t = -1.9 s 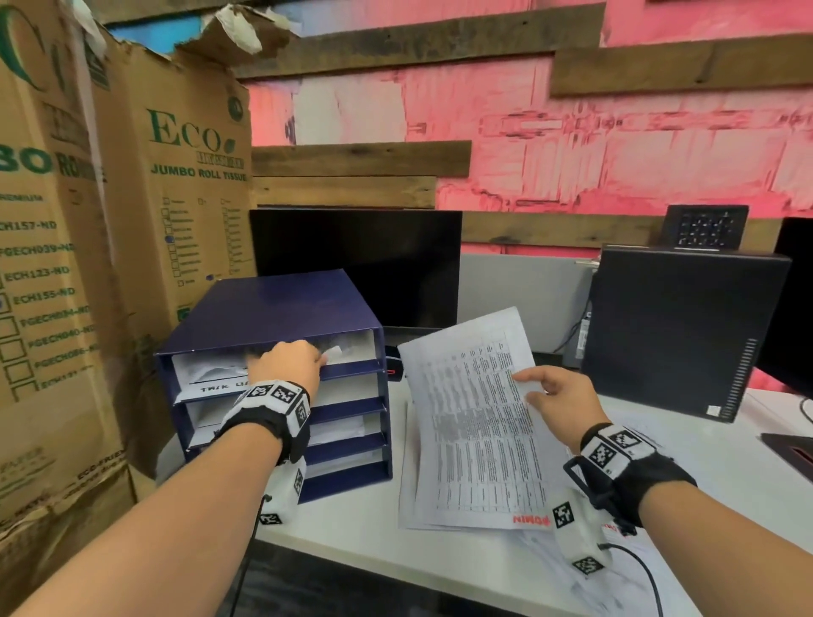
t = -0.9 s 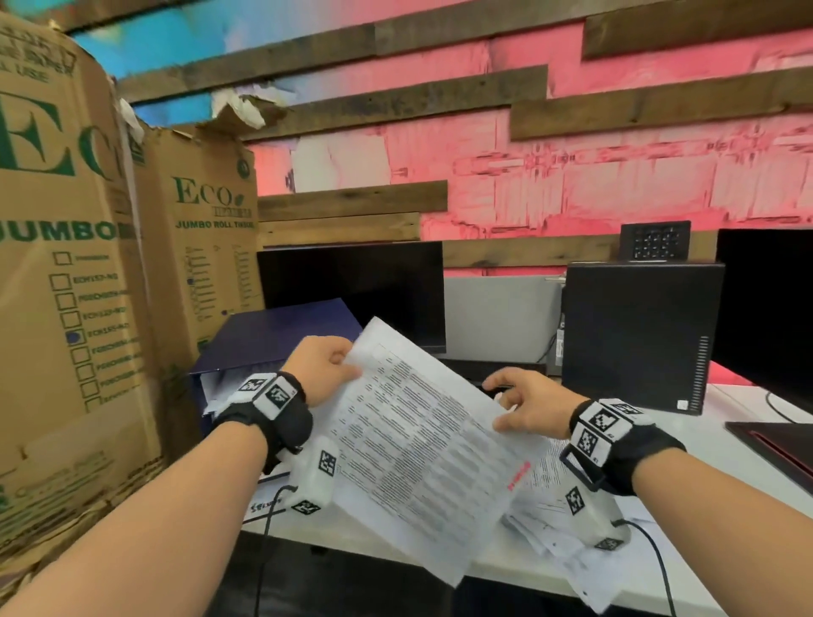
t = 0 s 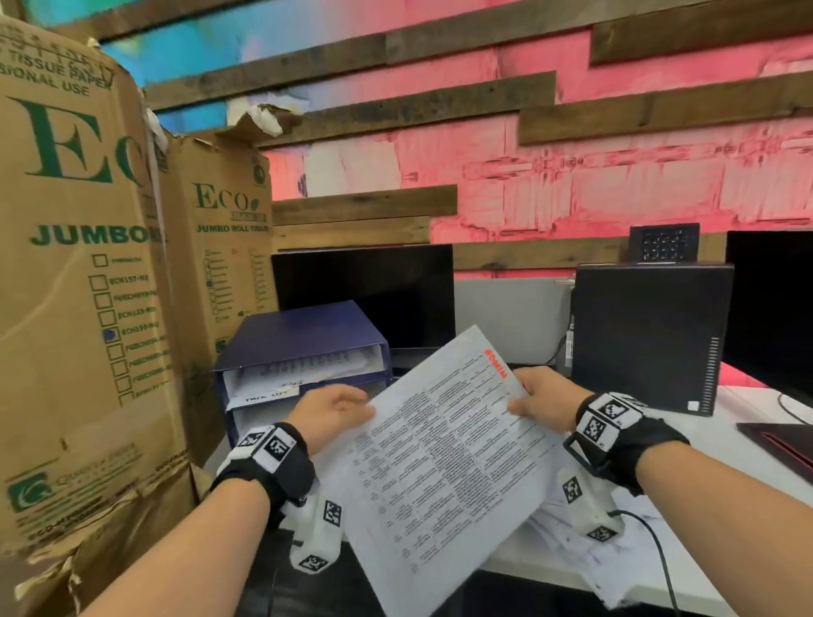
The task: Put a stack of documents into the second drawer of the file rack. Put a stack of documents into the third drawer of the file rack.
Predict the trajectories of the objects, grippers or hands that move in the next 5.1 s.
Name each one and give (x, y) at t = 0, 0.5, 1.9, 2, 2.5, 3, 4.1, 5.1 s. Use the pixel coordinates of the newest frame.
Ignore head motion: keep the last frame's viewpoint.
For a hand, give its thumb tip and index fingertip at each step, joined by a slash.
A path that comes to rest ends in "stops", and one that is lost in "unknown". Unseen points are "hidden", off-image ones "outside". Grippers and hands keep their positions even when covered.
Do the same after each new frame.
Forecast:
printed sheet with red ADMIN heading: (438, 464) (385, 492) (320, 419) (321, 417) (320, 404) stops
stack of printed papers with red Admin heading: (535, 442) (535, 442) (535, 442) (535, 442) (535, 442) (535, 442) (536, 447) (591, 433)
left hand: (379, 410)/(371, 397) (318, 461)/(326, 472) (277, 413)/(275, 416) (294, 410)/(278, 412) (268, 437)/(276, 428) (291, 435)/(294, 432) (494, 462)/(482, 461) (514, 449)/(494, 450)
right hand: (504, 407)/(494, 397) (450, 433)/(472, 396) (371, 421)/(379, 403) (375, 410)/(379, 400) (374, 418)/(363, 397) (390, 428)/(371, 417) (588, 485)/(566, 481) (645, 458)/(650, 454)

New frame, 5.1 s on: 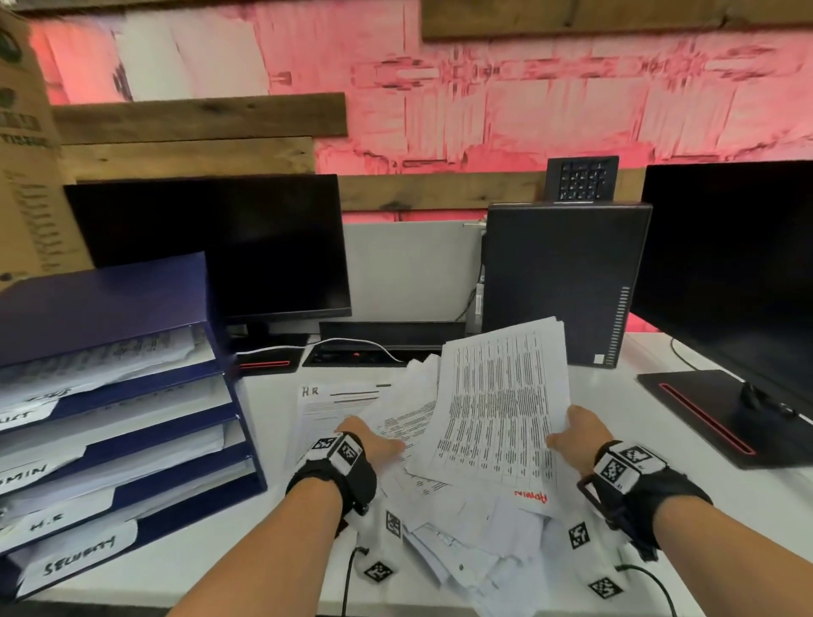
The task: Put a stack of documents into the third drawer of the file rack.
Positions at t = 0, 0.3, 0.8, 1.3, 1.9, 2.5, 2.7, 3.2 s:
stack of printed papers with red Admin heading: (495, 410) (496, 414) (491, 415) (470, 410) (445, 381) (357, 413) (337, 425) (250, 474)
left hand: (405, 441)/(383, 442) (400, 435)/(385, 439) (382, 435)/(369, 443) (358, 432)/(359, 419) (294, 370)/(300, 368) (262, 364)/(263, 372) (229, 361)/(231, 388) (198, 406)/(199, 368)
right hand: (552, 434)/(557, 429) (550, 439)/(556, 436) (545, 438)/(550, 429) (526, 431)/(519, 414) (514, 397)/(504, 378) (472, 371)/(468, 361) (455, 375)/(453, 362) (404, 398)/(404, 378)

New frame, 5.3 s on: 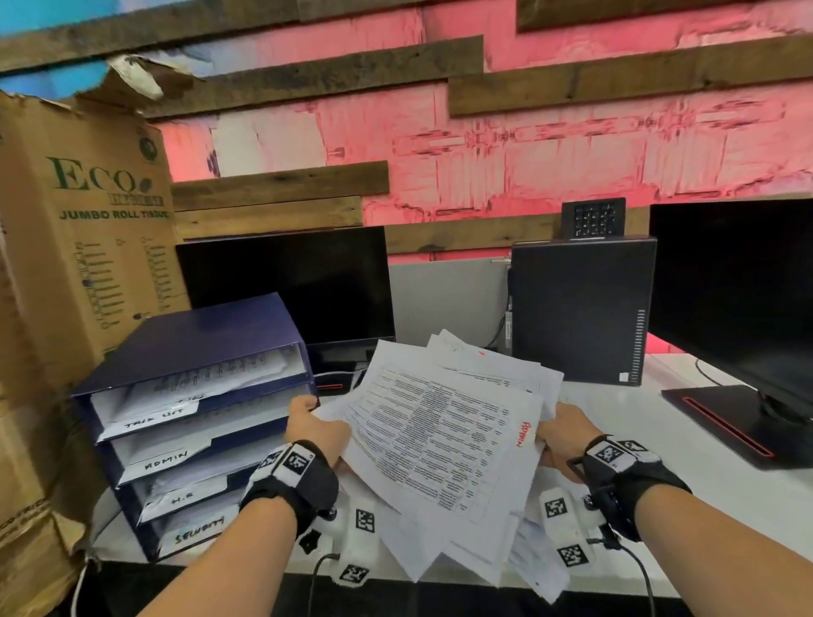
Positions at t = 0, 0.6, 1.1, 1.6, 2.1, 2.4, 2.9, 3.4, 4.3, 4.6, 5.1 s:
stack of printed papers with red Admin heading: (438, 439) (411, 478) (284, 466) (182, 529) (108, 535) (78, 525) (125, 508) (142, 462) (154, 454) stops
printed sheets with table of text: hidden hidden hidden (376, 419) (361, 429) (369, 426) (393, 420) (397, 424) (380, 463) (354, 479) (305, 508)
printed sheets with red TASK LIST heading: hidden hidden hidden (419, 396) (414, 394) (425, 391) (446, 388) (452, 387) (426, 422) (445, 443) (420, 468)
left hand: (341, 430)/(328, 407) (337, 448)/(324, 446) (200, 458)/(196, 465) (88, 553)/(91, 562) (59, 553)/(63, 551) (103, 529)/(101, 528) (185, 507)/(202, 498) (202, 431)/(214, 457) (327, 449)/(318, 455) (284, 459)/(270, 471) (216, 495)/(218, 495)
right hand: (535, 437)/(528, 423) (498, 442)/(491, 442) (439, 426)/(434, 419) (435, 389)/(434, 390) (433, 389)/(432, 398) (451, 386)/(450, 392) (470, 391)/(471, 393) (475, 385)/(476, 380) (446, 390)/(451, 381) (443, 399)/(443, 392) (435, 409)/(440, 403)

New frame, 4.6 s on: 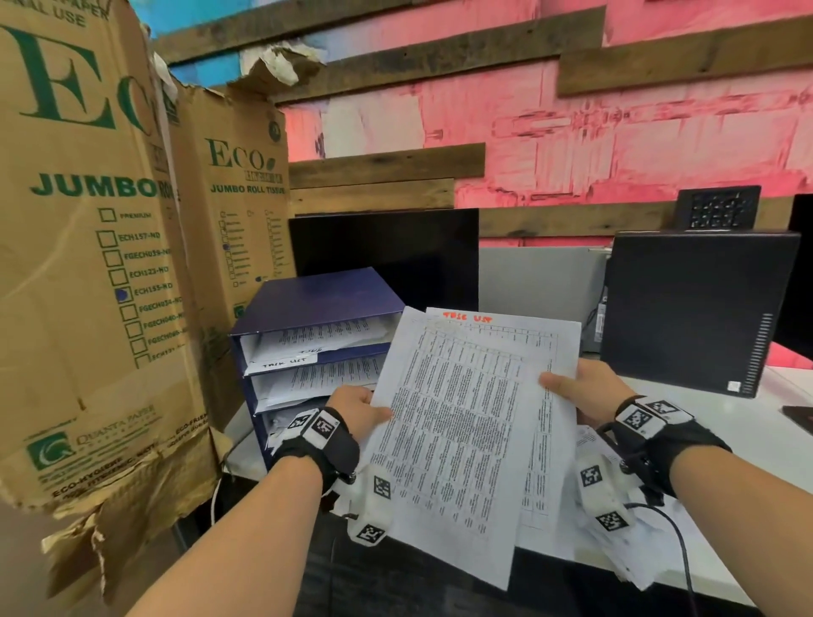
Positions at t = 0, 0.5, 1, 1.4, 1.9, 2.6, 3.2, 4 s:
printed sheets with table of text: (451, 439) (403, 458) (357, 546) (347, 524) (368, 519) (363, 490) (363, 462) (365, 448)
printed sheets with red TASK LIST heading: (540, 420) (511, 441) (499, 462) (498, 459) (505, 463) (502, 465) (491, 465) (493, 473)
left hand: (389, 412)/(379, 419) (331, 434)/(331, 434) (272, 543)/(264, 543) (265, 526)/(264, 522) (301, 493)/(301, 495) (311, 480)/(281, 473) (350, 459)/(312, 448) (362, 489)/(341, 443)
right hand: (542, 378)/(540, 372) (531, 387)/(535, 383) (534, 406)/(539, 401) (534, 404)/(540, 400) (540, 404)/(546, 400) (538, 408)/(543, 405) (524, 411)/(528, 409) (525, 418)/(533, 423)

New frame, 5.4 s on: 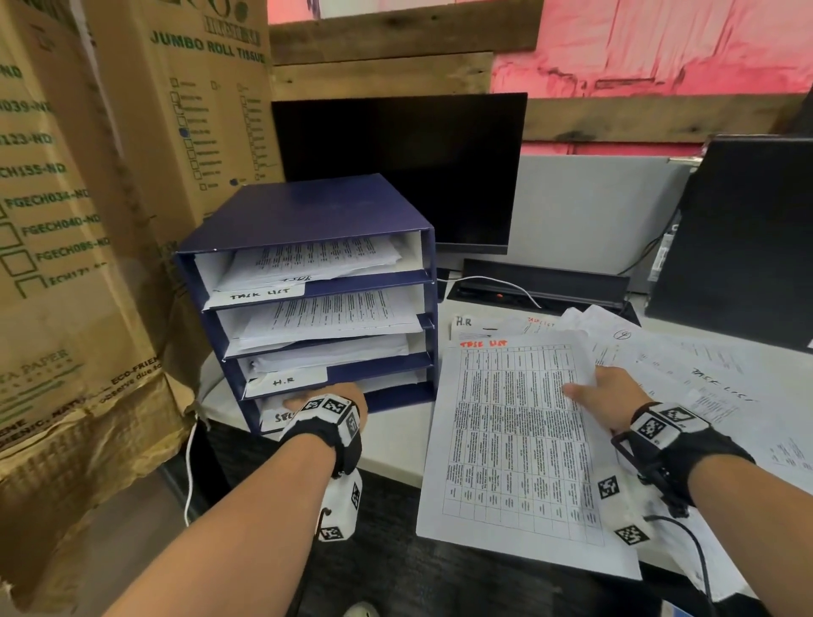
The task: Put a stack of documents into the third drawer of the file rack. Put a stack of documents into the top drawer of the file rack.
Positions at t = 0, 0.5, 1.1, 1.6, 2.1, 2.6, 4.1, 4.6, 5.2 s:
printed sheets with red TASK LIST heading: (518, 443) (524, 441) (497, 419) (354, 364) (323, 308) (323, 274) (316, 264) stops
stack of papers with red and black TASK LIST headings: hidden hidden hidden hidden hidden hidden (542, 392) (542, 392) (565, 384)
left hand: (352, 409)/(344, 413) (381, 395)/(362, 409) (412, 378)/(420, 386) (259, 339)/(261, 364) (219, 329)/(237, 331) (273, 308)/(232, 275) (374, 337)/(374, 324) (519, 388)/(505, 373) (506, 385)/(485, 377)
right hand: (561, 385)/(569, 393) (569, 377)/(573, 380) (571, 352)/(565, 350) (431, 371)/(422, 370) (400, 296)/(390, 306) (406, 284)/(416, 277) (538, 338)/(495, 315) (710, 438)/(671, 416) (707, 442)/(694, 454)

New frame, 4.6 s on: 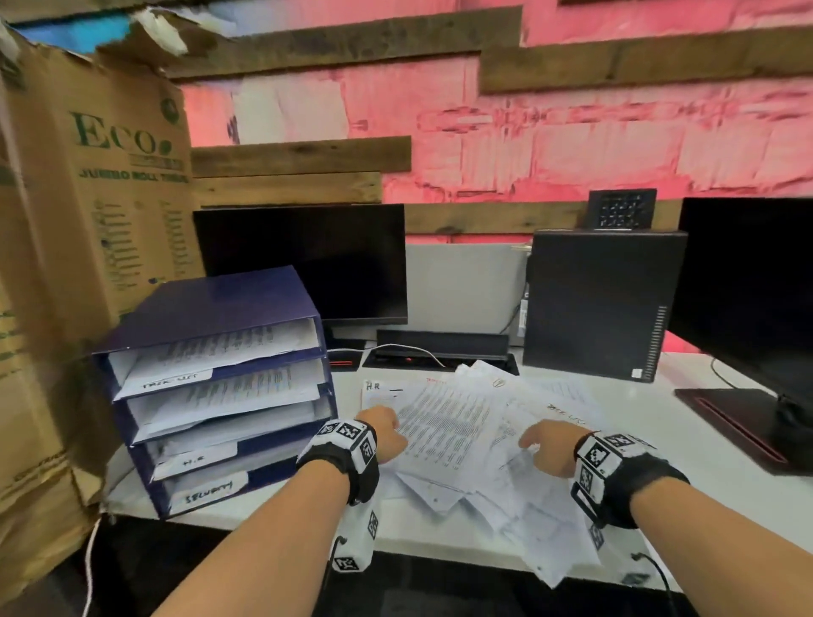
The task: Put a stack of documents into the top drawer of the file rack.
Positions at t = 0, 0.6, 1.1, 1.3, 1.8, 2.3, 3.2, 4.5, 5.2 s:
stack of papers with red and black TASK LIST headings: (442, 433) (450, 429) (475, 401) (487, 398) (532, 435) (530, 425) (567, 420) (466, 379) (369, 431)
left hand: (401, 436)/(394, 425) (402, 437)/(386, 432) (415, 415)/(409, 403) (419, 397)/(412, 397) (427, 433)/(383, 419) (401, 419)/(398, 412) (453, 434)/(424, 430) (361, 392)/(361, 381) (294, 444)/(296, 431)
right hand: (539, 454)/(519, 443) (543, 459)/(538, 471) (516, 418)/(537, 425) (541, 421)/(536, 415) (601, 435)/(605, 435) (593, 426)/(594, 432) (637, 414)/(627, 404) (529, 380)/(524, 373) (430, 402)/(433, 393)

